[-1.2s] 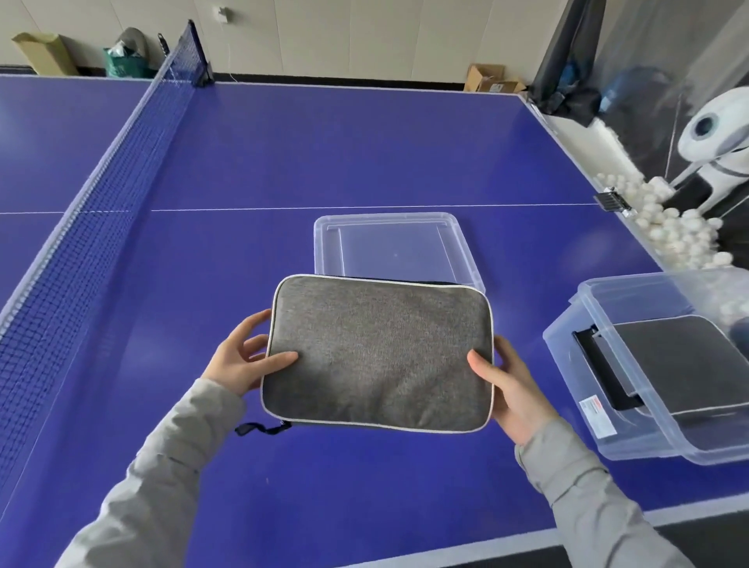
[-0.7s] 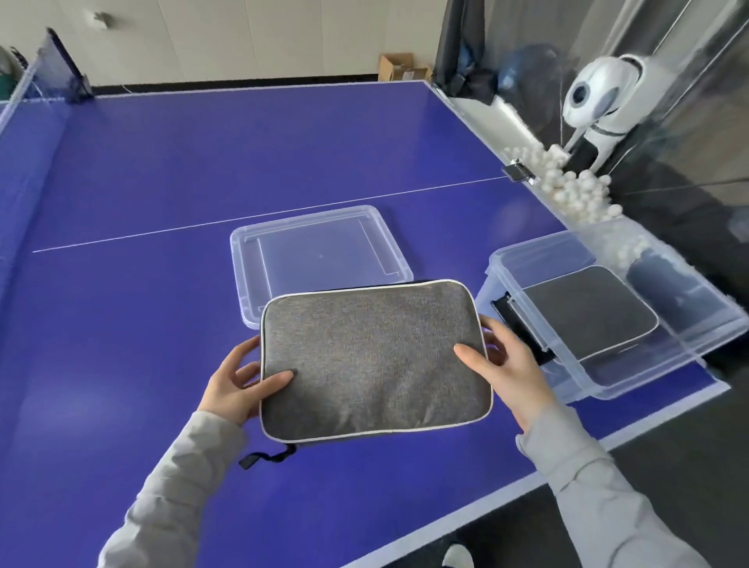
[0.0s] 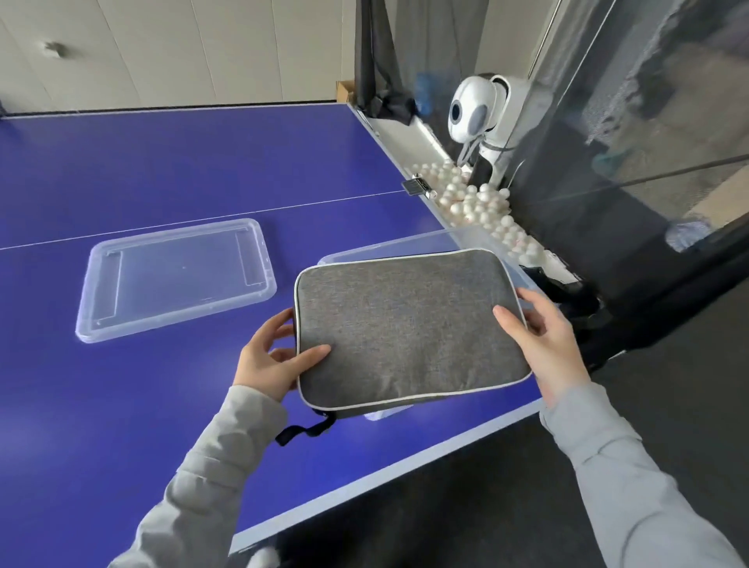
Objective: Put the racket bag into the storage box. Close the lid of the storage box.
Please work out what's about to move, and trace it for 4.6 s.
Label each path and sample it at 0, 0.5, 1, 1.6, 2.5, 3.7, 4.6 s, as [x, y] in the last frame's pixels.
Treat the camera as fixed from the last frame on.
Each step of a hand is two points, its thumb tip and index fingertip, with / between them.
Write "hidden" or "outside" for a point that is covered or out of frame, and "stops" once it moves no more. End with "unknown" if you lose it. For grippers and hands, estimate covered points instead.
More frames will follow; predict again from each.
grey racket bag with white piping: [410, 329] [446, 285] [419, 313] [417, 319] [414, 306] stops
clear plastic storage box lid: [179, 276] [179, 276] [179, 276] [179, 276] [179, 276] [181, 273] [176, 240]
left hand: [325, 348]/[297, 308] [405, 309]/[371, 275] [403, 329]/[358, 305] [408, 330]/[357, 312] [382, 293]/[341, 271] [105, 309]/[71, 320] [101, 278]/[69, 292]
right hand: [494, 307]/[506, 288] [506, 262]/[519, 242] [468, 293]/[477, 264] [467, 302]/[477, 271] [446, 268]/[455, 238] [260, 269]/[277, 271] [252, 223]/[273, 214]

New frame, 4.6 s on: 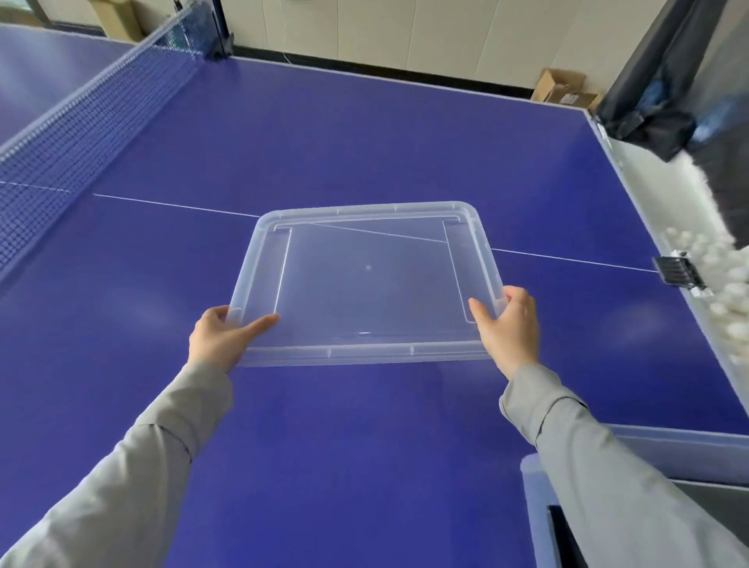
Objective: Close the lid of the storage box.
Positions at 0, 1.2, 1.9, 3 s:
clear plastic storage box lid: [367, 281] outside outside outside
left hand: [275, 313]/[237, 310] outside outside outside
right hand: [474, 297]/[503, 289] outside outside outside

